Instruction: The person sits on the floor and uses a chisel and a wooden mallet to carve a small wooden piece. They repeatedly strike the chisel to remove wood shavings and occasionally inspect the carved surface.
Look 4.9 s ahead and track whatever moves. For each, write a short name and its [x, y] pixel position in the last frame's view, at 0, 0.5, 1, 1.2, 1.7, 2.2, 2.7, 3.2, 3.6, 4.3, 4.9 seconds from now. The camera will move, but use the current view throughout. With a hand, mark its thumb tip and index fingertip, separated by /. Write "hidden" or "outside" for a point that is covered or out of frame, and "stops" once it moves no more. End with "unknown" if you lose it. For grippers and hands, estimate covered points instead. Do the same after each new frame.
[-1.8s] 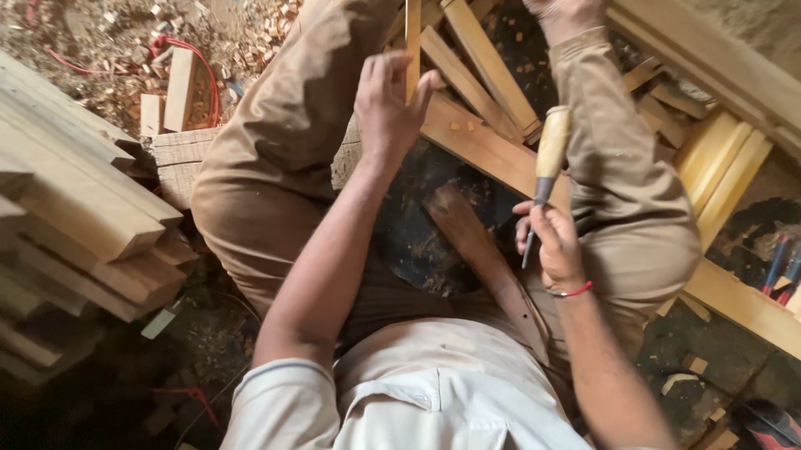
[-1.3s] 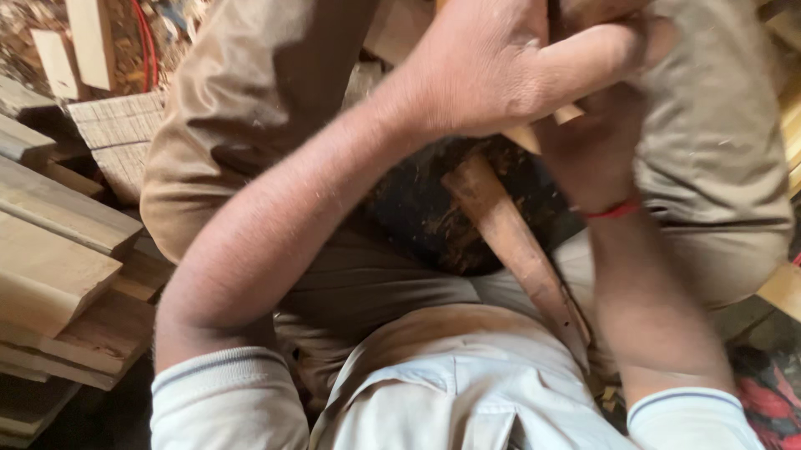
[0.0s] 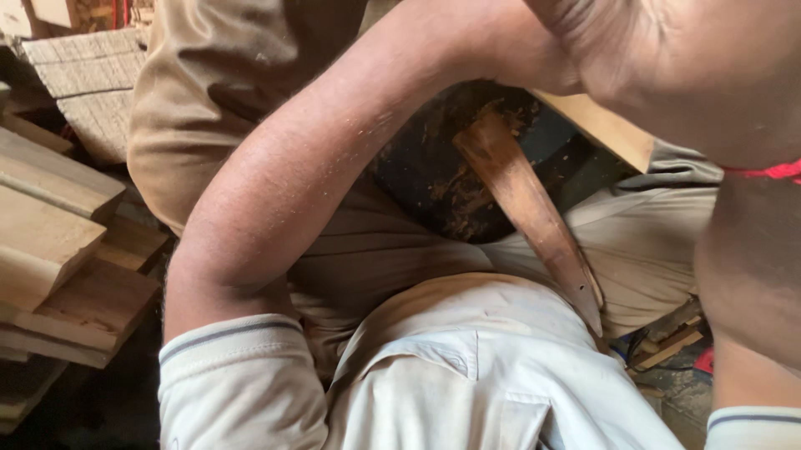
wooden-handled chisel: hidden hidden hidden hidden [593, 48] [627, 82] [769, 66] [596, 66] outside [539, 108] [568, 96]
thin light wooden strip: outside outside outside outside outside outside [533, 56] outside outside outside outside
left hand: [661, 66]/[654, 42] [591, 70]/[599, 44] [613, 50]/[614, 14] [621, 23]/outside [509, 9]/outside outside [208, 48]/[259, 27] outside outside outside outside

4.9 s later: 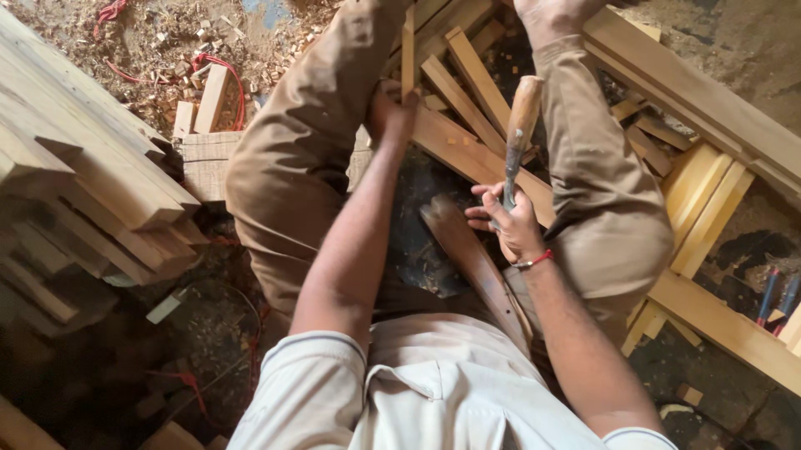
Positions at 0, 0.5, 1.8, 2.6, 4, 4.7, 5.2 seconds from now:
wooden-handled chisel: [514, 150] [480, 65] [507, 48] [483, 50] [476, 53] [474, 41] [468, 52]
flat dark wooden mallet: [476, 265] [476, 265] [614, 185] [659, 137] [579, 48] [680, 107] [592, 51]
left hand: [417, 91]/[400, 89] [491, 64]/[496, 30] [508, 66]/[512, 43] [498, 75]/[493, 26] [492, 75]/[489, 43] [493, 67]/[485, 33] [491, 69]/[486, 35]
right hand: [490, 196]/[495, 194] [469, 152]/[478, 142] [622, 199]/[603, 151] [626, 127]/[639, 111] [584, 109]/[604, 74] [656, 145]/[662, 153] [623, 112]/[626, 111]

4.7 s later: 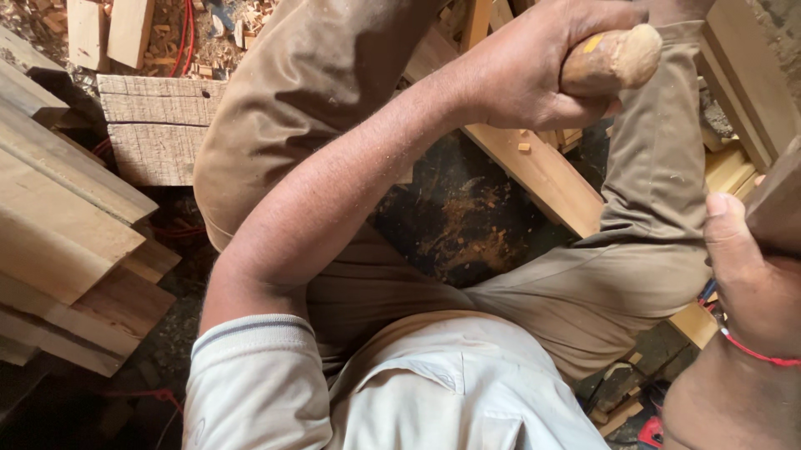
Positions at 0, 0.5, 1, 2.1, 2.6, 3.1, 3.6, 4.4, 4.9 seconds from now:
wooden-handled chisel: [601, 64] [579, 70] [594, 59] [593, 64] [603, 57] [603, 73] [608, 63] [578, 81] [585, 70]
flat dark wooden mallet: [778, 200] [720, 99] [752, 110] [795, 183] [776, 158] [770, 184] [770, 239] [708, 107] [727, 110]
left hand: [613, 112]/[628, 64] [602, 105]/[622, 59] [611, 106]/[625, 61] [601, 105]/[630, 46] [615, 112]/[645, 41] [605, 115]/[638, 50] [605, 113]/[650, 24] [606, 112]/[650, 21] [606, 110]/[645, 46]
right hand: [727, 225]/[724, 231] [717, 186]/[718, 183] [711, 168]/[767, 121] [720, 179]/[728, 170] [726, 193]/[754, 118] [727, 185]/[738, 135] [732, 201]/[725, 198] [704, 189]/[721, 170] [707, 199]/[736, 176]

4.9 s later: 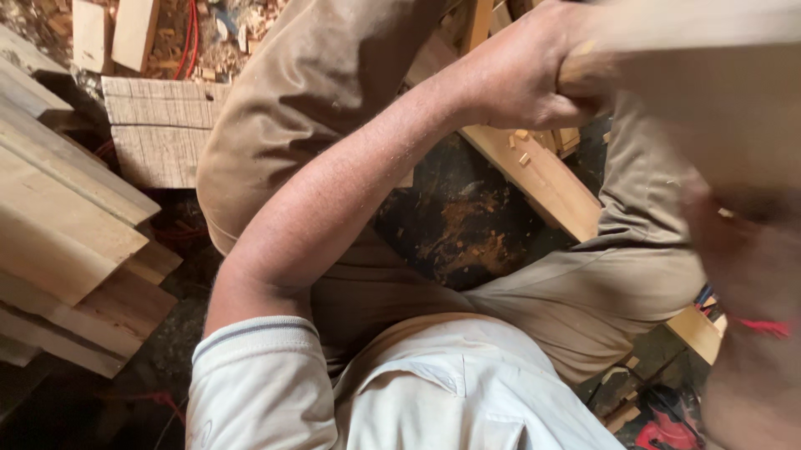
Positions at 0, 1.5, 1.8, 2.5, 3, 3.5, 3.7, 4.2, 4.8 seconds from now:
wooden-handled chisel: [578, 69] [531, 200] [527, 206] [528, 193] [491, 106] [459, 19] [462, 22] [476, 98] hidden
flat dark wooden mallet: [720, 106] [491, 285] [491, 285] [491, 285] [491, 285] [489, 267] [517, 269] [736, 196] [734, 181]
thin light wooden strip: [479, 22] outside [443, 9] outside [465, 14] [465, 14] [465, 14] [465, 14] hidden
left hand: [599, 108]/[637, 44] [440, 62]/[428, 11] [426, 51]/[422, 18] [434, 53]/[416, 66] [550, 144]/[530, 116] [533, 50]/[498, 37] [530, 56]/[498, 45] [529, 121]/[508, 102] [454, 81]/[436, 71]
right hand: [703, 195]/[731, 171] [512, 237]/[501, 226] [506, 238]/[496, 226] [505, 229]/[497, 218] [473, 236]/[472, 203] [471, 288]/[483, 225] [504, 304]/[512, 229] [611, 249]/[760, 181] [683, 215]/outside

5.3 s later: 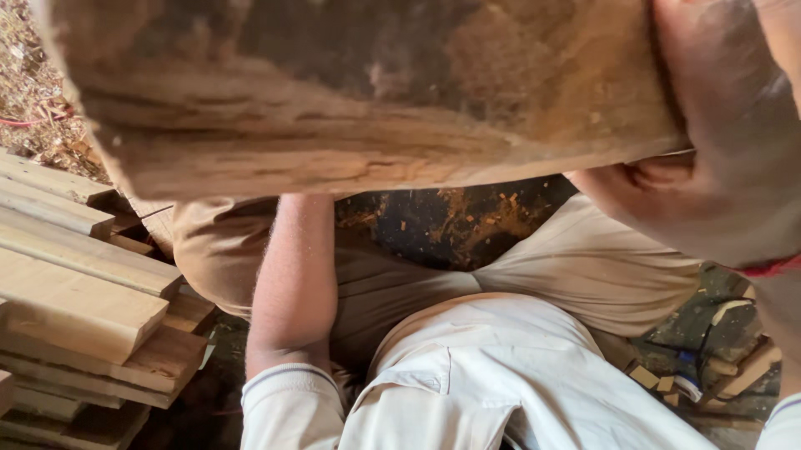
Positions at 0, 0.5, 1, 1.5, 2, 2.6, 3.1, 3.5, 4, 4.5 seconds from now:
flat dark wooden mallet: [388, 94] [411, 88] [417, 74] [388, 81] [375, 92] [372, 72] [343, 85] [346, 106] [394, 42] [380, 34]
left hand: [352, 74]/[333, 75] [358, 82]/[342, 81] [356, 52]/[340, 49] [358, 69]/[343, 64] [361, 78]/[347, 74] [374, 68]/[362, 62] [372, 78]/[361, 71] [375, 74]/[365, 67] stops
right hand: [566, 133]/[591, 47] [567, 132]/[589, 41] [567, 129]/[588, 40] [565, 131]/[583, 44] [569, 130]/[579, 48] [527, 102]/[487, 37] [533, 107]/[492, 43] [528, 99]/[486, 32] [552, 91]/[515, 61] [549, 94]/[522, 61]

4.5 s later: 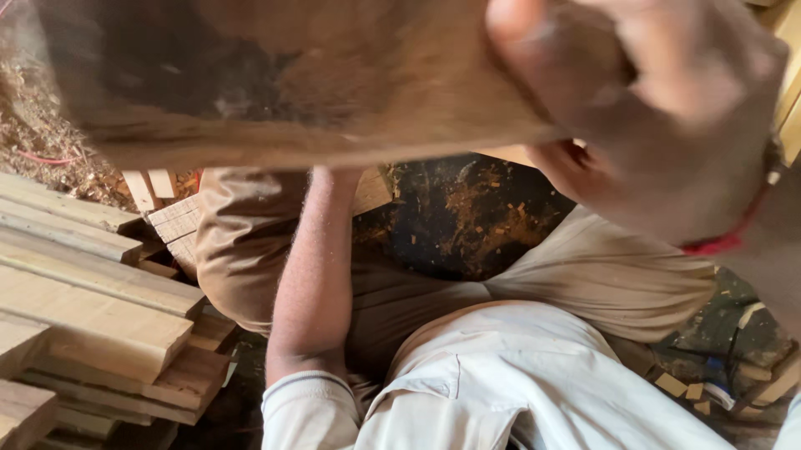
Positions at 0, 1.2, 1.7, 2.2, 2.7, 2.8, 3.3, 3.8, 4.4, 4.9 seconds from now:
flat dark wooden mallet: [338, 77] [391, 94] [408, 83] [406, 89] [414, 89] [410, 96] [444, 69] [426, 85] stops
left hand: [378, 98]/[370, 90] [388, 104]/[382, 96] [393, 97]/[388, 86] [407, 97]/[397, 79] [415, 107]/[392, 74] [418, 105]/[391, 67] [380, 71]/[348, 35] [414, 82]/[373, 45] [415, 94]/[399, 69] [426, 99]/[416, 84]
right hand: [515, 108]/[472, 85] [517, 111]/[473, 91] [496, 105]/[446, 78] [518, 115]/[467, 97] [524, 117]/[447, 98] [516, 129]/[438, 86] [523, 132]/[430, 92] [519, 141]/[430, 111] [521, 131]/[435, 86] [534, 129]/[455, 85]

